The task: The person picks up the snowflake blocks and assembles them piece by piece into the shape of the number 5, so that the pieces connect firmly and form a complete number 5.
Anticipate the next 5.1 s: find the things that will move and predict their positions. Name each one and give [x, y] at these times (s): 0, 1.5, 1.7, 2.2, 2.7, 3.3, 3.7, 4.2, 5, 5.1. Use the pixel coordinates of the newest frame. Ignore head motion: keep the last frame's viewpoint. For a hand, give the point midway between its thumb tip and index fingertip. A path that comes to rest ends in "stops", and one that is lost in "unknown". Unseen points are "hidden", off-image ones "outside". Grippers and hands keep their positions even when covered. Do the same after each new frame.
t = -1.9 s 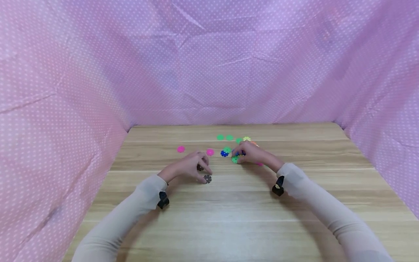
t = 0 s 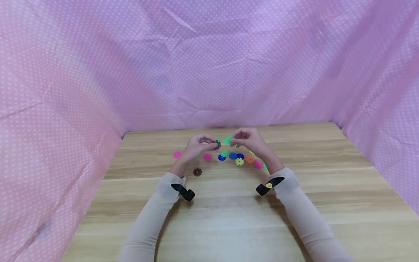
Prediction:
brown snowflake block: [217, 145] [221, 139] [220, 138] [220, 141] [220, 145] [219, 147] [219, 146] [213, 147] [201, 144] [201, 145]
green snowflake block: [228, 141] [227, 140] [227, 140] [225, 141] [225, 146] [224, 146] [224, 146] [219, 148] [205, 145] [206, 145]
left hand: [215, 144] [220, 137] [220, 137] [221, 142] [220, 147] [219, 148] [220, 149] [214, 148] [200, 144] [200, 144]
right hand: [231, 139] [230, 138] [229, 138] [228, 142] [227, 147] [225, 148] [225, 149] [220, 148] [198, 171] [196, 172]

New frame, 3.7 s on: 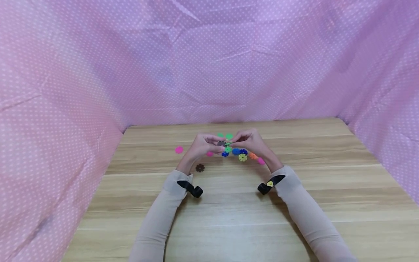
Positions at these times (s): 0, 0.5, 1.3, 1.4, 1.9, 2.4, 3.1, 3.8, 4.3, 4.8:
brown snowflake block: [222, 143] [216, 143] [203, 140] [203, 141] [204, 142] [208, 141] [216, 135] stops
green snowflake block: [227, 143] [223, 144] [208, 141] [208, 141] [210, 144] [214, 142] [223, 136] stops
brown snowflake block: [200, 167] [200, 167] [200, 167] [199, 167] [204, 169] [221, 157] [232, 135] stops
left hand: [224, 145] [218, 145] [202, 140] [202, 140] [203, 141] [208, 141] [217, 137] stops
right hand: [229, 145] [224, 145] [200, 167] [198, 168] [202, 172] [219, 157] [232, 135] stops

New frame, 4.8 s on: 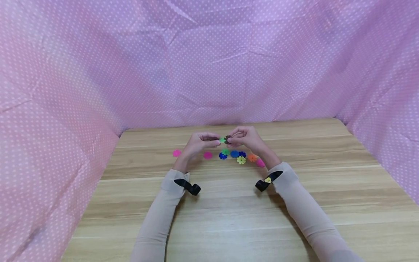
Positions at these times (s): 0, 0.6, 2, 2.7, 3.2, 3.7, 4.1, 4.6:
brown snowflake block: [215, 139] hidden hidden hidden hidden [209, 145] stops
yellow snowflake block: [241, 160] [241, 160] [241, 160] [240, 160] [241, 159] [234, 140] [231, 137] [228, 137]
right hand: [227, 139] [227, 141] [237, 152] [239, 161] [240, 158] [234, 139] [232, 136] [229, 137]

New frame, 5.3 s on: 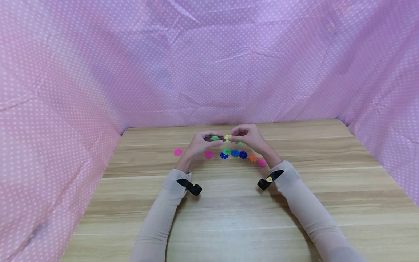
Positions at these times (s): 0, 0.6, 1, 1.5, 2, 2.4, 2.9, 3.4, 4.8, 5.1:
light blue snowflake block: [235, 153] [235, 153] [235, 153] [235, 153] [235, 153] [235, 153] [235, 153] [235, 154] [236, 150] [234, 141]
right hand: [229, 137] [228, 138] [227, 138] [226, 137] [226, 139] [230, 134] [236, 147] [234, 153] [235, 149] [234, 141]

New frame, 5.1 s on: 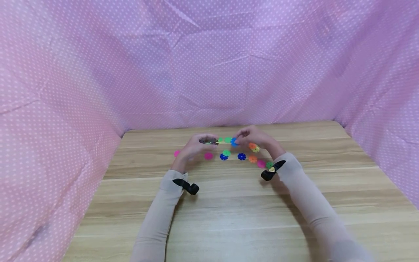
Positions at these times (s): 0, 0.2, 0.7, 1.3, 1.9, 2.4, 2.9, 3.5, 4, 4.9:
yellow snowflake block: [221, 142] [220, 140] [221, 136] [222, 137] [222, 138] [222, 138] [222, 139] [223, 138] [223, 139] [218, 133]
light blue snowflake block: [234, 142] [232, 138] [231, 135] [228, 136] [227, 136] [227, 135] [227, 137] [227, 135] [226, 134] [221, 128]
left hand: [216, 143] [215, 140] [216, 137] [217, 139] [217, 138] [217, 138] [218, 138] [220, 138] [221, 136] [215, 130]
right hand: [234, 142] [232, 137] [231, 133] [228, 135] [227, 135] [227, 133] [227, 134] [227, 133] [226, 133] [236, 142]

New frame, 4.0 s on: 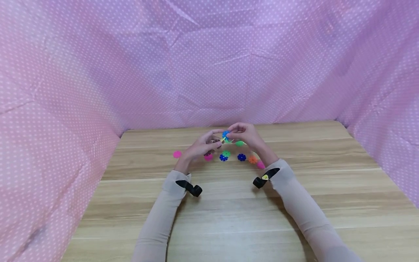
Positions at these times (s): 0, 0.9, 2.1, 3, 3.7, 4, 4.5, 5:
brown snowflake block: [209, 151] [205, 149] [202, 146] stops
brown snowflake block: [219, 144] [213, 139] [211, 137] [211, 137] [211, 136] [209, 134] stops
yellow snowflake block: [223, 140] [217, 134] [214, 130] [214, 131] [214, 130] [211, 127] stops
light blue snowflake block: [226, 135] [221, 129] [217, 125] [218, 126] [217, 125] [214, 122] stops
green snowflake block: [269, 167] [269, 167] [269, 166] [269, 163] [254, 152] [236, 144] [217, 141] [214, 143]
left hand: [221, 137] [215, 131] [210, 128] [210, 128] [211, 127] [208, 125] stops
right hand: [226, 133] [236, 142] [269, 167] [269, 166] [253, 152] [236, 143] [220, 142] [215, 144]

